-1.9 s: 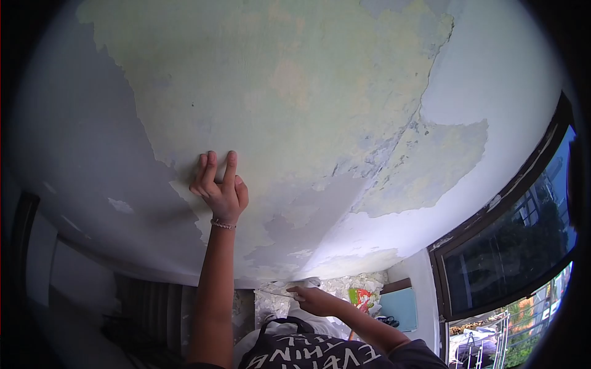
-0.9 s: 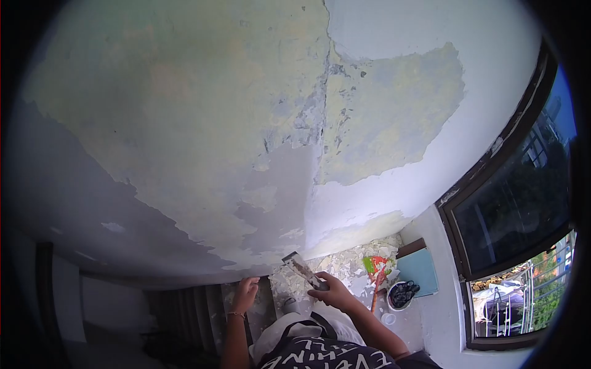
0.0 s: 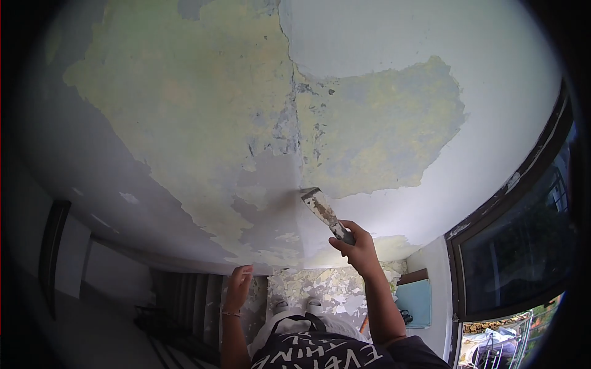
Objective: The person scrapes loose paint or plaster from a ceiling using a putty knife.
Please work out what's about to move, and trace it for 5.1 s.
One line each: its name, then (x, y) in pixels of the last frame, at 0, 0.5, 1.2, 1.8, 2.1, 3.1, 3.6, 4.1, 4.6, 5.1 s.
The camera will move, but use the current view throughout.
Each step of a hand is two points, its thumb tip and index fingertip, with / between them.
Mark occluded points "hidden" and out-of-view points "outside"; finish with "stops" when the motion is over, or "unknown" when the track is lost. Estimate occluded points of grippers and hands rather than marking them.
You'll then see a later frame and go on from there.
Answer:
metal putty knife with dark handle: (329, 217) (302, 252) (299, 209) (264, 150) (272, 152) (271, 160) (249, 155) (234, 151) (237, 166) (213, 159)
left hand: (250, 275)/(251, 267) (280, 257)/(299, 242) (290, 242)/(302, 239) (172, 135)/(156, 115) (173, 135)/(156, 115) stops
right hand: (330, 241)/(336, 226) (319, 271)/(319, 255) (363, 249)/(342, 221) (272, 147)/(302, 171) (261, 141)/(291, 163) (259, 149)/(281, 167) (232, 160)/(272, 170) (216, 163)/(272, 171) (225, 163)/(262, 171) (197, 173)/(241, 174)

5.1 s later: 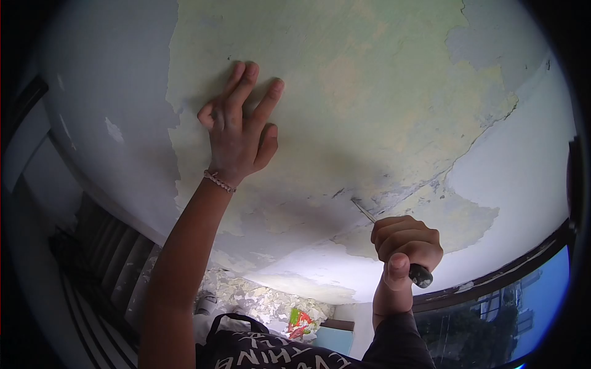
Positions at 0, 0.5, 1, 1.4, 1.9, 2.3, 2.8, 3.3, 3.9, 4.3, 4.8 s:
metal putty knife with dark handle: (383, 232) (375, 220) (367, 218) (366, 239) (388, 236) (408, 257) (399, 232) (427, 249) (419, 246) (411, 246) (387, 270)
left hand: (268, 123)/(274, 81) (268, 123)/(279, 83) (266, 124)/(278, 84) (268, 123)/(276, 82) (266, 122)/(274, 82) (267, 121)/(277, 81) (271, 121)/(273, 80) (272, 121)/(271, 78) (274, 122)/(269, 80) (276, 123)/(271, 82) (282, 124)/(274, 79)
right hand: (402, 264)/(398, 260) (414, 251)/(405, 254) (387, 231)/(387, 242) (375, 261)/(380, 267) (404, 249)/(403, 258) (439, 301)/(424, 293) (395, 232)/(399, 252) (425, 268)/(419, 283) (425, 264)/(413, 277) (463, 290)/(432, 287) (416, 324)/(399, 307)

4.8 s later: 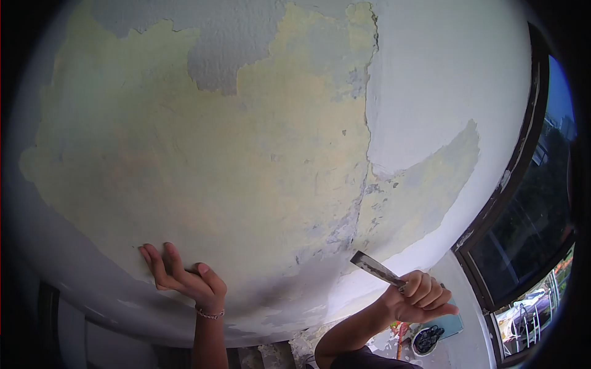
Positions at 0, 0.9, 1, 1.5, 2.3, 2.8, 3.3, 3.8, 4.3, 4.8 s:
metal putty knife with dark handle: (395, 280) (390, 291) (358, 276) (396, 286) (382, 294) (342, 279) (369, 309) (302, 296) (268, 353) (253, 317)
left hand: (197, 264)/(163, 241) (198, 263)/(164, 241) (200, 266)/(165, 242) (199, 265)/(164, 243) (200, 263)/(166, 241) (200, 264)/(166, 242) (197, 264)/(166, 243) (197, 268)/(172, 247) (197, 271)/(178, 250) (196, 272)/(175, 251)
right hand: (459, 306)/(429, 305) (450, 314)/(419, 311) (428, 292)/(396, 295) (457, 317)/(425, 312) (453, 318)/(420, 318) (405, 286)/(386, 296) outside/(409, 340) (275, 315)/(319, 311) outside (232, 340)/(264, 330)

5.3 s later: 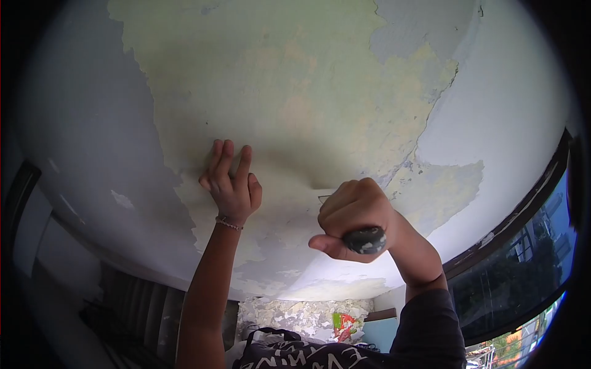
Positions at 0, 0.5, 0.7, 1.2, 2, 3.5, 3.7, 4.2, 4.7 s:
metal putty knife with dark handle: (344, 221) (328, 222) (295, 237) (254, 262) (256, 250) (272, 241) (284, 273) (323, 304) (353, 298)
left hand: (247, 174)/(243, 147) (246, 177)/(244, 151) (247, 178)/(244, 152) (248, 185)/(249, 160) (248, 185)/(246, 160) (212, 199)/(225, 189) (212, 198)/(225, 189) (278, 219)/(269, 192) (286, 272)/(292, 269)
right hand: (309, 245)/(347, 242) (299, 233)/(338, 235) (267, 255)/(296, 254) (235, 297)/(238, 293) (231, 283)/(237, 278) (242, 273)/(246, 268) (253, 298)/(260, 294) (328, 287)/(320, 297) (371, 302)/(364, 299)

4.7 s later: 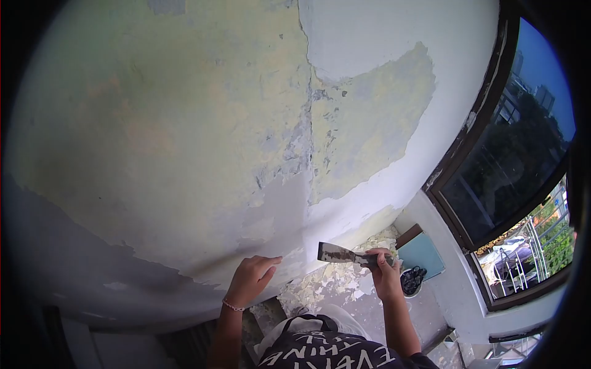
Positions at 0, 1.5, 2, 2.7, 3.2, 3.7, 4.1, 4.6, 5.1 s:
metal putty knife with dark handle: (356, 258) (370, 203) (364, 141) (358, 165) (342, 186) (342, 178) (339, 185) (353, 182) (314, 230)
left hand: (274, 268)/(279, 261) (328, 312)/(334, 300) (307, 326)/(313, 314) (294, 325)/(301, 314) (291, 325)/(298, 315) (288, 321)/(295, 311) (287, 317)/(294, 307) (309, 293)/(317, 283) (350, 266)/(357, 263)
right hand: (376, 254)/(369, 253) (382, 209)/(378, 199) (370, 156)/(365, 145) (372, 167)/(366, 161) (367, 180)/(341, 185) (369, 184)/(348, 175) (374, 194)/(348, 188) (380, 187)/(358, 183) (328, 240)/(309, 218)

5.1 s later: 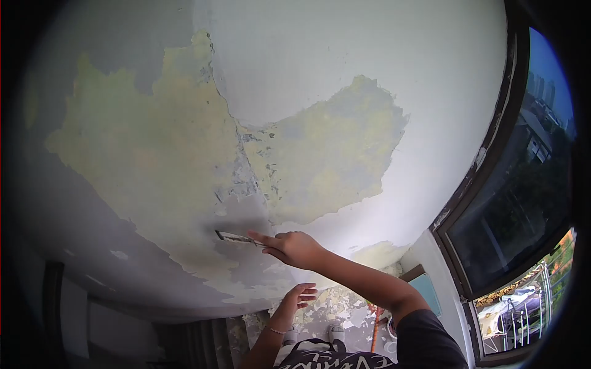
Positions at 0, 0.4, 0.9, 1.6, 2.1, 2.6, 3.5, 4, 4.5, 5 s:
metal putty knife with dark handle: (255, 242) (290, 255) (285, 256) (283, 279) (265, 223) (273, 252) (269, 252) (260, 267) (269, 250) (194, 206)
left hand: (302, 286)/(314, 286) (236, 307)/(245, 306) (236, 303)/(244, 301) (223, 291)/(231, 290) (213, 288)/(222, 287) (211, 287)/(219, 287) (209, 291)/(217, 290) (234, 283)/(241, 278) (188, 234)/(181, 219) (166, 190)/(159, 168)
right hand: (266, 253)/(252, 231) (291, 266)/(294, 273) (286, 263)/(288, 271) (283, 283)/(286, 291) (264, 230)/(265, 243) (271, 256)/(271, 269) (269, 263)/(266, 271) (264, 277)/(273, 270) (281, 241)/(279, 232) (187, 208)/(198, 212)

